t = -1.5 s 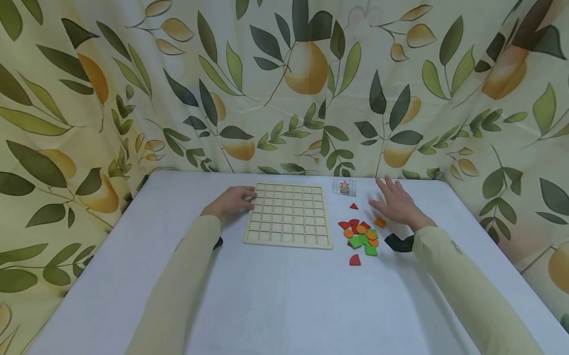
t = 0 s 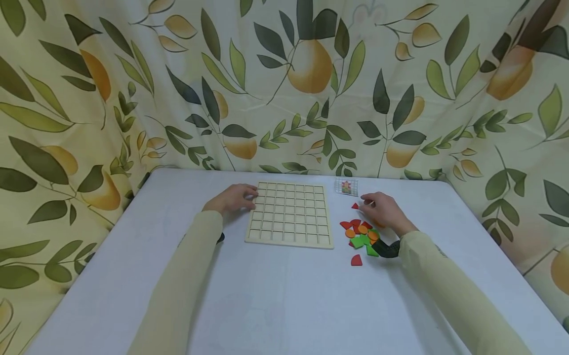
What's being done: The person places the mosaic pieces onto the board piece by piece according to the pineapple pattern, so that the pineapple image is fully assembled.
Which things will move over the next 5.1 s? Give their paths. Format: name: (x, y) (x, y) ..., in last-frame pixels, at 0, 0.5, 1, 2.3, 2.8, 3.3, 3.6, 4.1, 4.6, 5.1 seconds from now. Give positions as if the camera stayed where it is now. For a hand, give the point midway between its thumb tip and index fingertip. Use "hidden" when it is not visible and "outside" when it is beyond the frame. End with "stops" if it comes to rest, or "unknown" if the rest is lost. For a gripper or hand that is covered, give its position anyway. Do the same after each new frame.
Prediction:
red triangle tile: (355, 206) (355, 207) (355, 206) (329, 189) (299, 191) (292, 193) stops
right hand: (370, 204) (364, 208) (363, 209) (338, 190) (309, 190) (301, 193) (299, 192) (298, 193) (297, 194) (302, 191)

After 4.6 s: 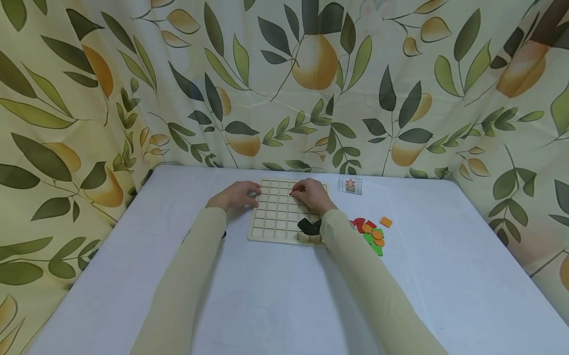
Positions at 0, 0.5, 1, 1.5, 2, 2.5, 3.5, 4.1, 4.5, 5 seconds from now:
orange square tile: (386, 222) (386, 222) (386, 222) (386, 222) (386, 222) (385, 221) (384, 215) (379, 201) (353, 195) (311, 200)
right hand: (301, 192) (306, 189) (334, 187) (365, 195) (390, 206) (397, 222) (393, 216) (388, 203) (363, 196) (320, 199)

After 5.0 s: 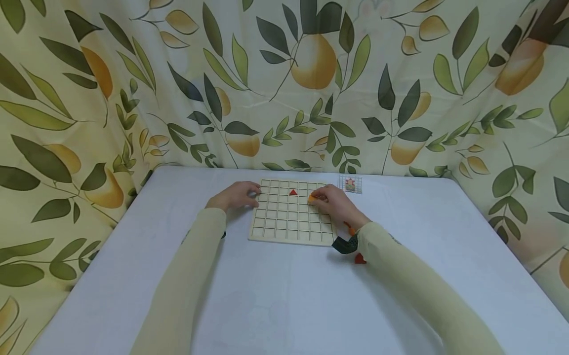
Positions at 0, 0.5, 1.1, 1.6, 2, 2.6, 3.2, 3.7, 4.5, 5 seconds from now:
orange square tile: (311, 199) (294, 198) stops
right hand: (320, 198) (305, 198) (302, 199) (302, 199) (302, 198) (317, 193) (370, 203) (378, 218) (364, 213) (366, 213)

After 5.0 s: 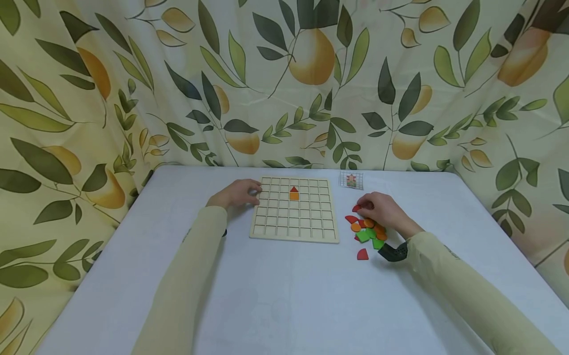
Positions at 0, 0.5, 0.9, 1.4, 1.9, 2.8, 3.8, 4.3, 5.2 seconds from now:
red quarter-circle tile: (357, 208) (356, 207) (356, 206) (357, 207) (358, 207) (336, 196) (303, 196) stops
right hand: (367, 210) (367, 208) (366, 207) (373, 204) (364, 208) (343, 199) (312, 197) (311, 197) (359, 201)

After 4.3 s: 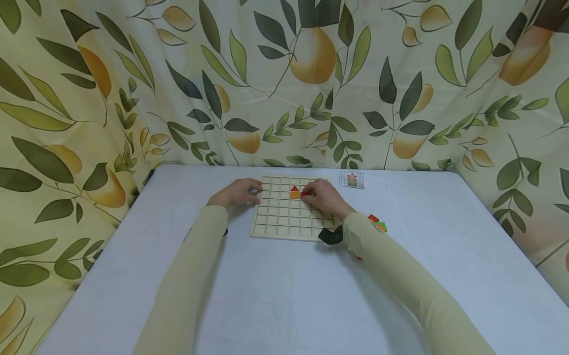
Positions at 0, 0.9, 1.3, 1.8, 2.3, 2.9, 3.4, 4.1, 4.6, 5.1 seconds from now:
red quarter-circle tile: (351, 218) (351, 218) (351, 218) (347, 213) (344, 210) (342, 209) (335, 202) (293, 193) (283, 193) (284, 193)
right hand: (312, 196) (360, 201) (367, 214) (357, 214) (354, 213) (352, 212) (344, 205) (303, 196) (293, 195) (293, 194)

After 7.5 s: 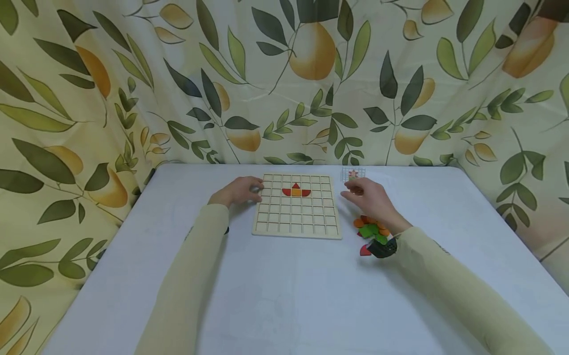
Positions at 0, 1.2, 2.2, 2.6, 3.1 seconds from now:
orange round tile: (371, 219) (371, 219) (371, 219) (371, 219) (341, 203)
right hand: (353, 190) (384, 222) (378, 220) (378, 219) (350, 203)

